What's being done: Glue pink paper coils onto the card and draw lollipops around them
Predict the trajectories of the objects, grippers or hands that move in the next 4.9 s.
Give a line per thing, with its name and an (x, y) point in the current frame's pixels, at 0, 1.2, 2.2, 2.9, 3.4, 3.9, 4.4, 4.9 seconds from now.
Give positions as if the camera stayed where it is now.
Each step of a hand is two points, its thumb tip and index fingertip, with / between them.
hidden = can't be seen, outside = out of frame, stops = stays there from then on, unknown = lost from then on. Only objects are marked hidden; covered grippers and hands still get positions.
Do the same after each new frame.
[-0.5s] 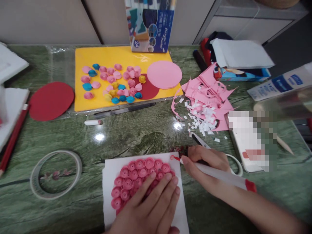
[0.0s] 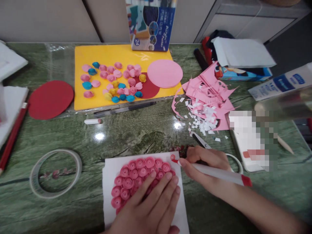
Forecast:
white marker with red tip: (213, 172) (216, 174) (217, 175) (214, 175) (215, 169) (222, 171) (219, 171) (219, 172)
right hand: (181, 160)/(196, 171) (184, 156)/(194, 167) (185, 158)/(199, 174) (182, 161)/(196, 175) (182, 159)/(195, 168) (188, 158)/(204, 172) (185, 158)/(200, 172) (187, 159)/(204, 173)

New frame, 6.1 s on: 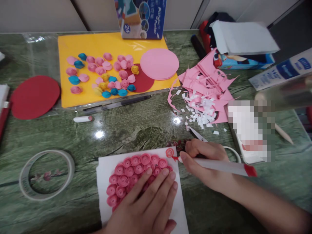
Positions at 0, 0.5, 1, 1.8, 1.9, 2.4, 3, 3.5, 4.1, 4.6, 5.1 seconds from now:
white marker with red tip: (215, 165) (220, 159) (222, 149) hidden hidden (109, 169) (120, 170) (117, 172) (116, 174) (115, 173) (116, 171)
left hand: (173, 214)/(177, 186) (174, 215)/(176, 185) (175, 217)/(177, 186) outside outside outside/(122, 222) outside/(124, 215) unknown
right hand: (181, 154)/(200, 166) (185, 152)/(204, 163) (188, 141)/(203, 155) unknown

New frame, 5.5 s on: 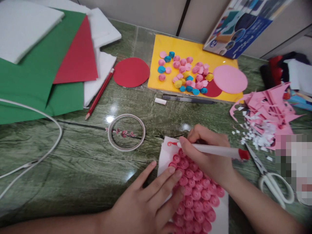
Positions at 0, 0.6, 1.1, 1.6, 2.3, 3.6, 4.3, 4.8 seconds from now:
white marker with red tip: (210, 149) (208, 149) (204, 148) (207, 147) (213, 148) (202, 148) (208, 143) (215, 149)
right hand: (182, 138)/(195, 152) (179, 140)/(193, 152) (175, 142)/(187, 150) (178, 138)/(190, 148) (184, 139)/(197, 150) (173, 143)/(185, 150) (176, 137)/(188, 138) (187, 138)/(204, 151)

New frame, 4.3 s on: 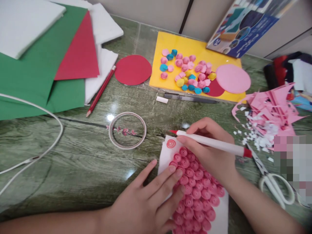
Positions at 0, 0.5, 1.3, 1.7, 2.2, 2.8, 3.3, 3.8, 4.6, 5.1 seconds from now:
white marker with red tip: (211, 142) (217, 148) (215, 148) (212, 148) (212, 148) (212, 148) (215, 148) (215, 148) hidden outside
right hand: (177, 136)/(189, 138) (188, 137)/(205, 151) (187, 136)/(202, 150) (185, 138)/(201, 151) (185, 139)/(201, 152) (184, 138)/(202, 151) (186, 137)/(201, 150) (186, 137)/(201, 151) unknown

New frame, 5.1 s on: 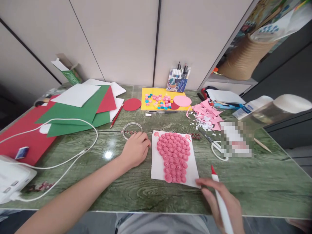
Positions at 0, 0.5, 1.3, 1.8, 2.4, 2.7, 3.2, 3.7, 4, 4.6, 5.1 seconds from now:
white marker with red tip: (221, 203) (222, 180) (177, 145) (188, 163) (185, 164) (183, 165) (182, 163) (183, 165) (181, 164) (183, 166) (184, 166)
white card with pink paper coils: (174, 157) (174, 157) (174, 157) (178, 152) stops
left hand: (147, 144)/(149, 147) (151, 155)/(151, 158) (161, 183)/(160, 183) (164, 187)/(162, 189) (167, 193)/(166, 189) (166, 193)/(166, 189) (165, 189)/(166, 190) (166, 191)/(165, 188) stops
right hand: (202, 190)/(200, 183) (218, 178)/(197, 164) (172, 148)/(166, 141) (180, 166)/(177, 156) (174, 159)/(180, 165) (174, 157)/(178, 163) (172, 156)/(176, 163) (173, 158)/(175, 163) (172, 157)/(174, 162) (173, 158)/(176, 164) (175, 159)/(177, 165)

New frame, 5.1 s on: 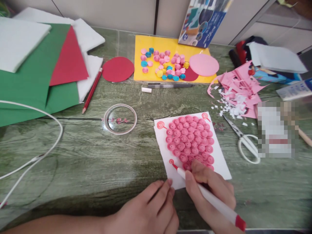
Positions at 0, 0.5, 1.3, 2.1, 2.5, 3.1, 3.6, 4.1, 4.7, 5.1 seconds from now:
white marker with red tip: (209, 195) (204, 192) (204, 192) (210, 196) (213, 196) (211, 195) (226, 189) outside outside (265, 198)
left hand: (173, 220)/(172, 208) (173, 219)/(172, 207) (173, 222)/(172, 208) (173, 218)/(172, 207) (174, 220)/(172, 208) (173, 221)/(172, 209) (171, 219)/(171, 208) (171, 219)/(172, 209) (166, 207)/(169, 200) (164, 205)/(170, 199)
right hand: (189, 173)/(193, 187) (185, 173)/(191, 186) (185, 168)/(192, 186) (189, 172)/(195, 188) (191, 175)/(199, 192) (190, 173)/(196, 190) (204, 173)/(216, 192) (282, 190)/(295, 193) (297, 194)/(300, 179) (243, 184)/(246, 174)

